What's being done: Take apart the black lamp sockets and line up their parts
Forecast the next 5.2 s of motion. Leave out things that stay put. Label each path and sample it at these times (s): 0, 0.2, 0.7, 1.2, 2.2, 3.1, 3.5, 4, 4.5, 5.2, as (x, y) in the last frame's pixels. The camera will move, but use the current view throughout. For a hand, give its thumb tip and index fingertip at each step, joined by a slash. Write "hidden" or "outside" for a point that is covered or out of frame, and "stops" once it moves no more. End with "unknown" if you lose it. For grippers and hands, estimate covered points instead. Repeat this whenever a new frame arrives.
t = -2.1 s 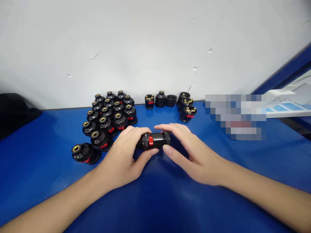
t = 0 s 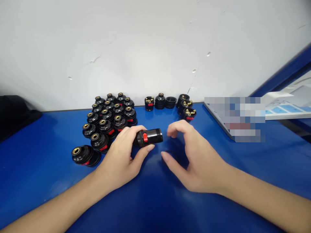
black socket body with red switch: (152, 137) (151, 136) (152, 137) (153, 137) (156, 142) (160, 144) stops
black domed socket cap: (139, 138) (139, 138) (140, 139) (140, 140) (143, 143) (144, 143) (146, 145) (146, 144) (145, 143) (143, 140)
black threaded socket ring: (169, 154) (170, 157) (174, 109) (171, 99) stops
left hand: (149, 144)/(148, 133) (148, 144)/(148, 132) (149, 144)/(149, 134) (150, 145)/(149, 134) (155, 152)/(150, 137) (153, 150)/(152, 139) (153, 154)/(153, 138) (152, 154)/(154, 138) (153, 149)/(153, 137) (152, 147)/(148, 134)
right hand: (167, 151)/(166, 135) (164, 160)/(174, 156) (175, 115)/(176, 118) (170, 97)/(173, 100) (159, 138)/(157, 147) (160, 151)/(156, 140) (162, 145)/(155, 139) (163, 154)/(156, 135) (163, 150)/(160, 142) (165, 152)/(158, 137)

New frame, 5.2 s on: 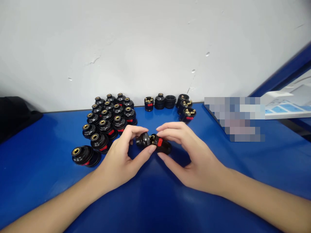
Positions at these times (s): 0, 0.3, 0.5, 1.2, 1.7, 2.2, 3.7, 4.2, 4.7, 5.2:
black socket body with red switch: (161, 144) (161, 140) (165, 139) (157, 128) (150, 110) stops
black domed socket cap: (143, 140) (142, 139) (142, 138) (141, 138) (144, 141) (143, 138) (165, 98) (161, 97) stops
left hand: (151, 147)/(148, 135) (151, 145)/(147, 130) (150, 145)/(146, 130) (148, 143)/(144, 130) (152, 145)/(146, 134) (149, 144)/(149, 130) (146, 144)/(150, 132) (146, 145)/(151, 137) (145, 143)/(150, 137) (144, 142)/(149, 137)
right hand: (164, 152)/(157, 137) (162, 147)/(160, 133) (163, 146)/(166, 128) (170, 141)/(161, 132) (160, 123)/(150, 116) (157, 120)/(149, 115) (168, 93)/(160, 93) (163, 92)/(157, 93) (162, 93)/(157, 94) (149, 109)/(127, 109)

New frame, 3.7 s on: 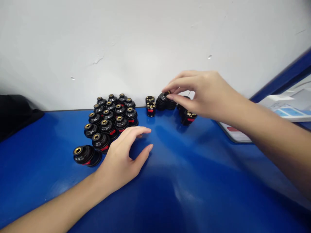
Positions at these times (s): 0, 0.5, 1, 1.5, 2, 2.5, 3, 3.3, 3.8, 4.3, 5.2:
black domed socket cap: (168, 99) (163, 98) stops
black lamp socket with red switch: (131, 116) (131, 116) (131, 116) (131, 115) (152, 124) (158, 130) (156, 142) (156, 144) (158, 148) (155, 143) (156, 145)
black threaded socket ring: (133, 124) (133, 124) (133, 124) (133, 122) (152, 131) (157, 139) (170, 142) (170, 142) stops
left hand: (148, 145)/(152, 133) (148, 145)/(153, 138) (147, 144)/(152, 138) (146, 142)/(151, 138) (147, 143)/(152, 137) (147, 145)/(148, 130) (153, 149)/(152, 135) (154, 151)/(154, 134) (156, 155)/(158, 146) (153, 149)/(155, 144) (152, 151)/(156, 142)
right hand: (170, 95)/(163, 94) (165, 93)/(159, 94) (164, 94)/(159, 95) (152, 110)/(129, 109) (166, 121)/(150, 122) (158, 139)/(158, 127) (162, 140)/(154, 131) (164, 134)/(155, 131) (168, 139)/(159, 132) (165, 145)/(155, 132) (168, 139)/(161, 128)

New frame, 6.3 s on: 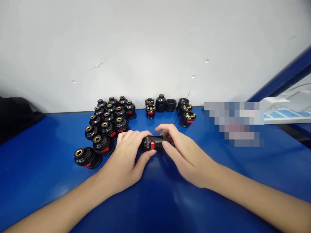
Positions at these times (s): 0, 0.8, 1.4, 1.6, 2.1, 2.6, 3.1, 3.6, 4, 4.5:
right hand: (163, 140)/(155, 135) (165, 144)/(161, 143) (167, 145)/(162, 142) (164, 153)/(163, 135) (165, 148)/(162, 139) (164, 153)/(163, 135) (164, 153)/(162, 140) (165, 150)/(162, 141) (164, 154)/(163, 135) (165, 148)/(163, 135)

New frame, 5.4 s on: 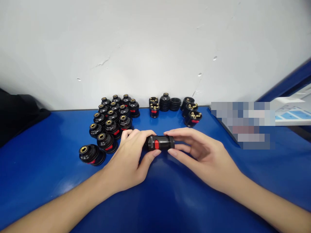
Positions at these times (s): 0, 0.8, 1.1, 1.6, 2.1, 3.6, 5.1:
black threaded socket ring: (172, 142) (173, 142) (173, 142) (174, 143) (174, 144) (175, 147) (190, 121)
right hand: (171, 150)/(170, 137) (170, 146)/(167, 137) (168, 150)/(166, 132) (168, 151)/(167, 134) (168, 154)/(166, 133) (174, 154)/(169, 145) (189, 128)/(187, 130)

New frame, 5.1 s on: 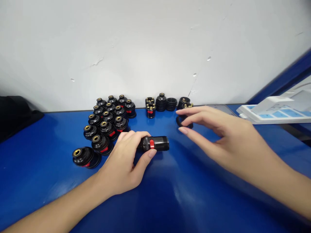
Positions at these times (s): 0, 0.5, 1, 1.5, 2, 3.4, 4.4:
black lamp socket with red switch: (155, 144) (154, 143) (154, 143) (156, 148) (157, 151) (157, 148) (160, 144)
black threaded socket ring: (184, 121) (172, 99) stops
left hand: (152, 149)/(152, 140) (151, 149)/(151, 140) (151, 149)/(151, 140) (153, 156)/(153, 144) (153, 158)/(153, 148) (150, 145)/(154, 131) (156, 155)/(156, 133)
right hand: (183, 129)/(181, 130) (174, 99)/(172, 101) (172, 96)/(171, 97) (158, 147)/(154, 151) (158, 156)/(153, 152) (158, 154)/(152, 142) (161, 150)/(157, 140)

